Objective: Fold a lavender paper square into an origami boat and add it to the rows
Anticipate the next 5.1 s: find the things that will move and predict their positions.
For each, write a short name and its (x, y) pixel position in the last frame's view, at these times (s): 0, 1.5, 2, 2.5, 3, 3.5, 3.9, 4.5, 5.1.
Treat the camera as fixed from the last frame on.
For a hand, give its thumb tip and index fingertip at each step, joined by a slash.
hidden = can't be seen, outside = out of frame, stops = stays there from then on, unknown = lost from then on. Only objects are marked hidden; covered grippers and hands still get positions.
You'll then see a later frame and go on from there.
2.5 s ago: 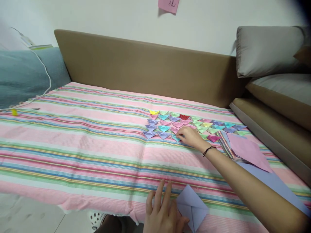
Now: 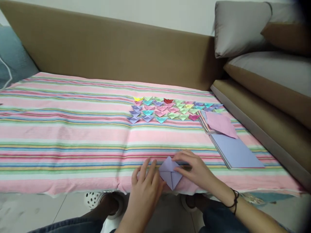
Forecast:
left hand: (164, 178)/(162, 173) (164, 179)/(164, 172) (168, 173)/(167, 158) (177, 174)/(166, 155) (176, 178)/(164, 160) (167, 172)/(155, 158) (165, 172)/(159, 161) (170, 184)/(172, 177) (165, 170)/(166, 164)
right hand: (175, 167)/(172, 163) (195, 169)/(189, 164) (183, 171)/(178, 155) (180, 174)/(178, 155) (181, 175)/(181, 156) (188, 166)/(189, 159) (181, 175)/(175, 177) (179, 174)/(173, 176) (172, 169)/(172, 169)

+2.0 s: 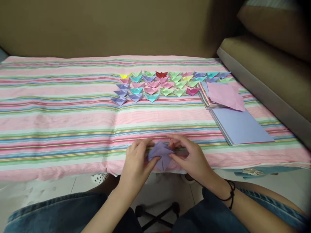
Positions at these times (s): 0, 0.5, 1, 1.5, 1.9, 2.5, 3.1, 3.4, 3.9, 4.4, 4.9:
left hand: (156, 156)/(154, 140) (163, 157)/(152, 137) (161, 161)/(149, 143) (152, 156)/(140, 142) (151, 155)/(146, 144) (157, 166)/(160, 159) (152, 153)/(153, 146) (148, 155)/(147, 150) (165, 177)/(162, 158) (166, 175)/(159, 156) (167, 174)/(159, 155)
right hand: (172, 152)/(166, 136) (167, 156)/(165, 136) (167, 157)/(169, 137) (176, 147)/(179, 139) (169, 157)/(161, 159) (167, 155)/(161, 158) (159, 151)/(159, 151) (157, 146)/(160, 150) (157, 146)/(160, 151) (157, 146)/(160, 149) (156, 146)/(161, 146)

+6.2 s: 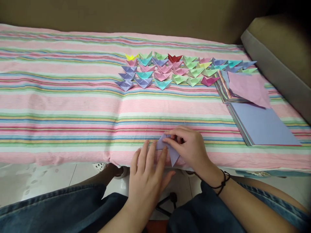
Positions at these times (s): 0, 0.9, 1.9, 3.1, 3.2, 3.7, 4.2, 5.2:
lavender folded origami paper: (168, 147) (168, 147) (168, 146) (168, 145) (168, 145) (170, 147) (177, 148) (184, 150)
left hand: (171, 167)/(165, 149) (148, 161)/(149, 152) (155, 147)/(158, 145) (152, 159)/(156, 150) (151, 157)/(154, 151) (163, 147)/(161, 141) (170, 148)/(162, 141) (171, 143)/(174, 138)
right hand: (164, 138)/(164, 135) (165, 139)/(164, 136) (165, 137)/(165, 132) (165, 138)/(166, 132) (165, 138)/(166, 132) (168, 145)/(167, 132) (174, 149)/(177, 128) (182, 147)/(185, 124)

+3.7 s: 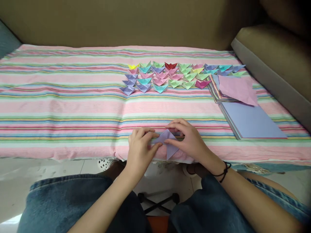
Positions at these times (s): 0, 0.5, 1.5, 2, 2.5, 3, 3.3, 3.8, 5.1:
lavender folded origami paper: (167, 141) (171, 140) (177, 141) (167, 135) (158, 130) (171, 146) (165, 143) (166, 144) (164, 138)
left hand: (161, 142)/(159, 136) (166, 140)/(159, 135) (165, 134)/(169, 131) (164, 132)/(168, 151) (165, 133)/(169, 145) (165, 140)/(155, 129) (161, 145)/(160, 137) (166, 157)/(166, 149) (168, 157)/(169, 146)
right hand: (165, 139)/(164, 128) (169, 141)/(172, 124) (175, 138)/(178, 121) (177, 138)/(176, 145) (173, 135)/(170, 133) (175, 137)/(176, 141) (169, 133)/(166, 134) (169, 133)/(166, 134) (167, 137)/(169, 139)

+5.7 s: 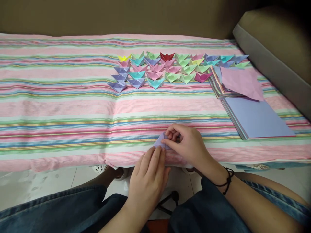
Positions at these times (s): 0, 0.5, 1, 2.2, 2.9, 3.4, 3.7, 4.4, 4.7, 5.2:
lavender folded origami paper: (162, 142) (162, 143) (161, 144) (161, 144) (167, 143) (173, 150) (172, 151) (165, 147) (171, 137) (170, 140)
left hand: (167, 166)/(167, 151) (167, 166)/(166, 151) (154, 167)/(155, 152) (150, 161)/(150, 152) (164, 151)/(164, 148) (173, 151)/(176, 153) (174, 152)/(171, 149) (174, 156)/(159, 129) (164, 144)/(146, 122) (163, 139)/(149, 124)
right hand: (164, 140)/(167, 138) (163, 139)/(166, 138) (162, 139)/(167, 138) (162, 139)/(166, 139) (176, 149)/(171, 149) (180, 149)/(177, 151) (177, 149)/(174, 151) (173, 146)/(173, 149) (177, 135)/(177, 138) (174, 139)/(181, 145)

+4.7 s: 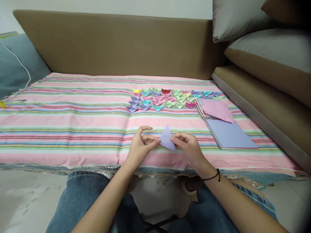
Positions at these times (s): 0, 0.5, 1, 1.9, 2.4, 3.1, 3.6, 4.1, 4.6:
lavender folded origami paper: (167, 139) (166, 141) (164, 145) (163, 140) (165, 137) (163, 141) (164, 138) (166, 140) (164, 145)
left hand: (162, 141)/(152, 130) (162, 138)/(154, 132) (165, 145)/(156, 135) (164, 140)/(161, 139) (166, 141)/(161, 134) (161, 145)/(160, 132) (162, 138)/(160, 131) (161, 137)/(157, 129) (162, 138)/(159, 136)
right hand: (170, 138)/(170, 141) (168, 140)/(173, 145) (168, 139)/(169, 141) (167, 139)/(164, 137) (169, 137)/(167, 133) (168, 141)/(165, 136) (173, 139)/(165, 135) (174, 139)/(165, 136) (172, 141)/(162, 141)

